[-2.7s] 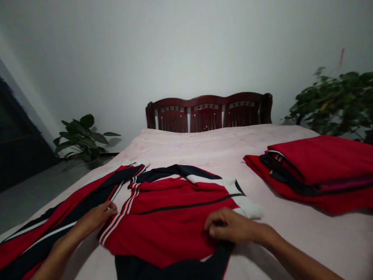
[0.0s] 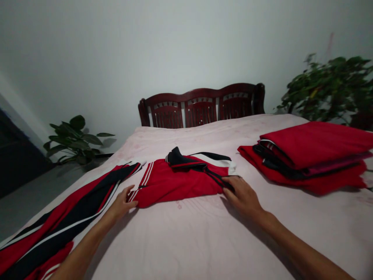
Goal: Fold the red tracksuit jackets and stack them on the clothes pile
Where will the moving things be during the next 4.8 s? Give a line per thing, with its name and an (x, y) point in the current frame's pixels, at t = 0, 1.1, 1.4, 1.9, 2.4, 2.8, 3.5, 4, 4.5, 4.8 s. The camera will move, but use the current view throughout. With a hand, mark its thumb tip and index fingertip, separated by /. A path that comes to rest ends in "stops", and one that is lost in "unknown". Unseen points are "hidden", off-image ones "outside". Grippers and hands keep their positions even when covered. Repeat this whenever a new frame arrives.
red and navy tracksuit jacket: (186, 182) (184, 192) (181, 198) (183, 198) (189, 201) (188, 201) (188, 199) (186, 199) (186, 205) (187, 206)
left hand: (138, 196)/(135, 184) (145, 220)/(153, 211) (143, 241)/(144, 247) (146, 254)/(160, 237) (178, 191)/(187, 182) (173, 177)/(176, 177) (138, 212)/(138, 208) (129, 200)/(127, 192) (130, 235)/(129, 248) (134, 214)/(132, 207)
right hand: (225, 186)/(222, 177) (232, 187)/(228, 180) (253, 206)/(247, 206) (238, 212)/(230, 213) (238, 225)/(229, 229) (250, 223)/(239, 220) (242, 193)/(243, 195) (247, 200)/(239, 195) (244, 225)/(230, 213) (215, 255)/(201, 223)

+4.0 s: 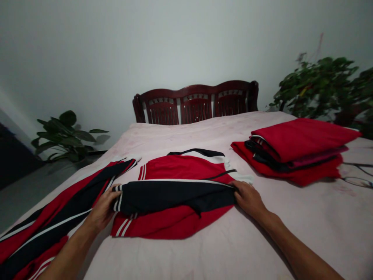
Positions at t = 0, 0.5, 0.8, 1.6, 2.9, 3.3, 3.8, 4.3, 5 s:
red and navy tracksuit jacket: (181, 193) (181, 198) (181, 199) (182, 199) (181, 199) (181, 201) (181, 201) (181, 202) (182, 197)
left hand: (124, 195)/(122, 188) (126, 228)/(125, 240) (130, 208)/(127, 202) (126, 219)/(121, 209) (125, 208)/(117, 216) (128, 207)/(119, 215) (121, 211)/(118, 214) unknown
right hand: (238, 192)/(231, 188) (234, 214)/(221, 205) (206, 243)/(194, 214) (189, 260)/(184, 242) (161, 237)/(164, 237) (166, 232)/(161, 229) (177, 243)/(167, 245) (208, 161)/(211, 157) (204, 165)/(204, 159)

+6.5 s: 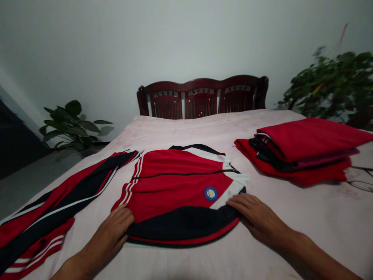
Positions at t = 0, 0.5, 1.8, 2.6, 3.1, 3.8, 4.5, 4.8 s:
red and navy tracksuit jacket: (180, 193) (178, 179) (180, 176) (181, 174) (174, 194) (176, 192) stops
left hand: (123, 230)/(136, 225) (125, 190)/(130, 191) (122, 198)/(131, 190) (127, 196)/(138, 186) (117, 222)/(136, 207) (147, 174)/(149, 175) (144, 168)/(142, 168) (144, 166)/(143, 167)
right hand: (243, 214)/(227, 205) (227, 172)/(224, 174) (231, 174)/(223, 169) (230, 181)/(221, 176) (224, 192)/(214, 184) (214, 157)/(215, 159) (207, 149)/(209, 150) (203, 153)/(207, 152)

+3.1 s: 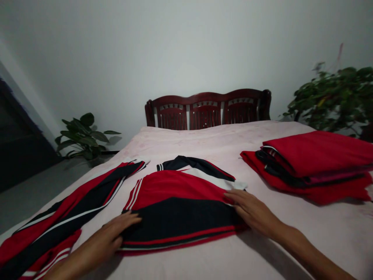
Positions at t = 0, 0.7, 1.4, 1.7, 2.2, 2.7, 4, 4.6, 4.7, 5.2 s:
red and navy tracksuit jacket: (181, 208) (182, 206) (181, 203) (182, 204) (185, 207) (187, 206) (189, 203) (187, 208) stops
left hand: (122, 237)/(142, 221) (153, 186)/(155, 187) (150, 179)/(147, 180) (150, 177)/(149, 178) (138, 197)/(146, 197) (181, 197)/(183, 197) (151, 167)/(159, 162) (152, 187)/(149, 181) (154, 187)/(153, 181) (149, 182)/(148, 175)
right hand: (232, 208)/(222, 199) (221, 169)/(221, 172) (212, 161)/(215, 162) (208, 165)/(212, 164) (222, 178)/(219, 175) (213, 172)/(208, 169) (219, 177)/(221, 178) (221, 171)/(222, 176) stops

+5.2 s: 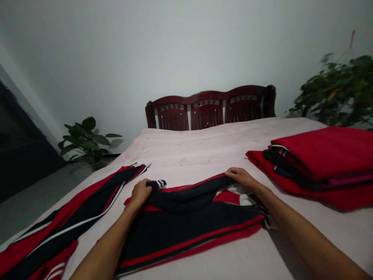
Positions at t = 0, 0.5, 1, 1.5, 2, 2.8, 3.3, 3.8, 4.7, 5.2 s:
red and navy tracksuit jacket: (189, 218) (186, 221) (183, 221) (186, 218) (186, 220) (186, 220) (184, 221) (183, 222) (183, 223) (179, 227)
left hand: (149, 187)/(148, 180) (130, 190)/(133, 187) (125, 204)/(121, 196) (192, 221)/(193, 210) (210, 225)/(218, 214) (153, 200)/(153, 190) (182, 227)/(188, 214) (181, 203)/(186, 200) (186, 258)/(195, 236) (134, 235)/(144, 222)
right hand: (224, 173)/(227, 177) (209, 187)/(208, 184) (209, 212)/(203, 210) (226, 173)/(228, 176) unknown

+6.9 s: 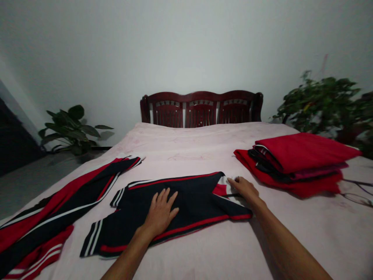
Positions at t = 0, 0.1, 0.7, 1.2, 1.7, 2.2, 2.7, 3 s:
right hand: (229, 177)/(233, 184) (228, 177)/(231, 180) (187, 188)/(186, 177) (205, 186)/(206, 177) (202, 190)/(205, 191) (208, 193)/(213, 196) (181, 191)/(181, 180) (172, 199)/(171, 187)

